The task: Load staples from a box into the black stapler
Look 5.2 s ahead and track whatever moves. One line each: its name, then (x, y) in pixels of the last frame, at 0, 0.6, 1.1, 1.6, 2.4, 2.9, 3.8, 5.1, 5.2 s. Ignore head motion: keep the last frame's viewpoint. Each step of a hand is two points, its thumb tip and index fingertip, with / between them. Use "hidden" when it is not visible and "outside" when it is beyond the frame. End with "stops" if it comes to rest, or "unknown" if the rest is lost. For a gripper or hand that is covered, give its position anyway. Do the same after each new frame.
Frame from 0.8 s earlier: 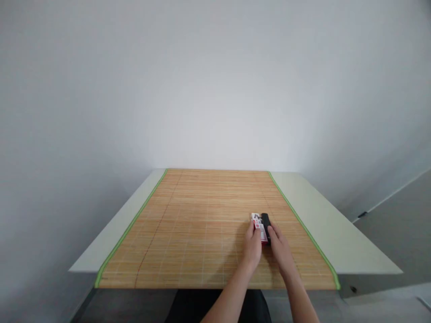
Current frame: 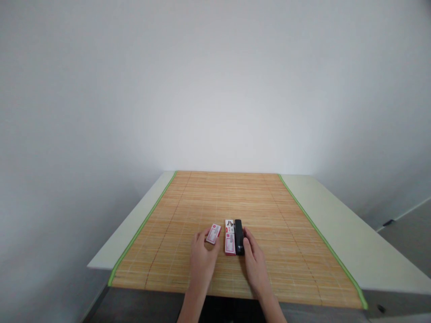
red and white staple box: (213, 234) (207, 218) stops
red and white staple box: (230, 243) (230, 244) (217, 238) (194, 233) stops
red and white staple box: hidden hidden hidden (212, 240) (228, 254) (229, 260) (234, 259) stops
left hand: (215, 237)/(213, 229) (231, 257)/(229, 240) (217, 248)/(216, 238) (196, 240)/(192, 232) (227, 234)/(233, 227) (233, 268)/(234, 256) (226, 248)/(229, 235) (228, 267)/(227, 252) (226, 266)/(224, 252)
right hand: (245, 240)/(244, 229) (243, 241)/(244, 229) (242, 241)/(243, 229) (240, 241)/(242, 229) (246, 244)/(249, 235) (243, 242)/(242, 232) (249, 225)/(248, 218) unknown

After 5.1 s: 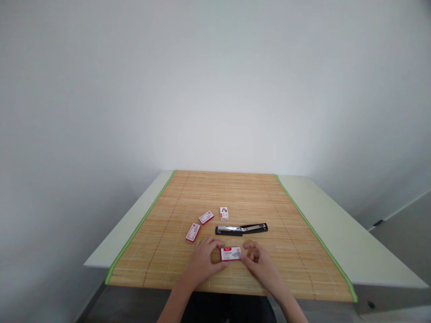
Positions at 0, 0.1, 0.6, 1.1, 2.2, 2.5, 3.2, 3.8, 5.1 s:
black stapler: (241, 230) (241, 230) (241, 230) (241, 230) (240, 225) (240, 226) (240, 226) (240, 226) (226, 226)
left hand: (226, 264)/(225, 249) (224, 263)/(223, 250) (220, 260)/(218, 248) (220, 247)/(221, 233) (222, 252)/(221, 233) (222, 263)/(220, 237) (214, 262)/(218, 249) (223, 263)/(223, 251) (225, 247)/(223, 231)

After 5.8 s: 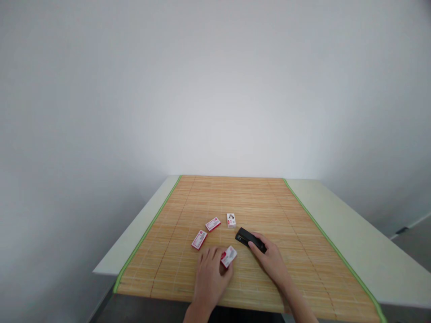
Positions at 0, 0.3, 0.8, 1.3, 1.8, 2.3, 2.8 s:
black stapler: (251, 240) (251, 239) (251, 239) (251, 239) (251, 240) (222, 243) (200, 228)
red and white staple box: (213, 224) (213, 224) (200, 215) (191, 212) stops
red and white staple box: (199, 240) (199, 240) (199, 240) (199, 240) (199, 240) (185, 224) (185, 224)
red and white staple box: (228, 257) (214, 249) (201, 231) (192, 229) stops
small white box with black picture: (231, 220) (231, 220) (231, 220) (232, 219) (201, 209) stops
left hand: (229, 263)/(230, 252) (216, 250)/(213, 234) (206, 228)/(208, 214) (228, 227)/(233, 215) (202, 218)/(208, 210) (189, 223)/(187, 214) (185, 224)/(187, 217)
right hand: (252, 242)/(250, 234) (253, 242)/(250, 234) (253, 243)/(250, 234) (253, 243)/(250, 234) (253, 243)/(250, 234) (222, 251)/(220, 234) (197, 234)/(199, 223)

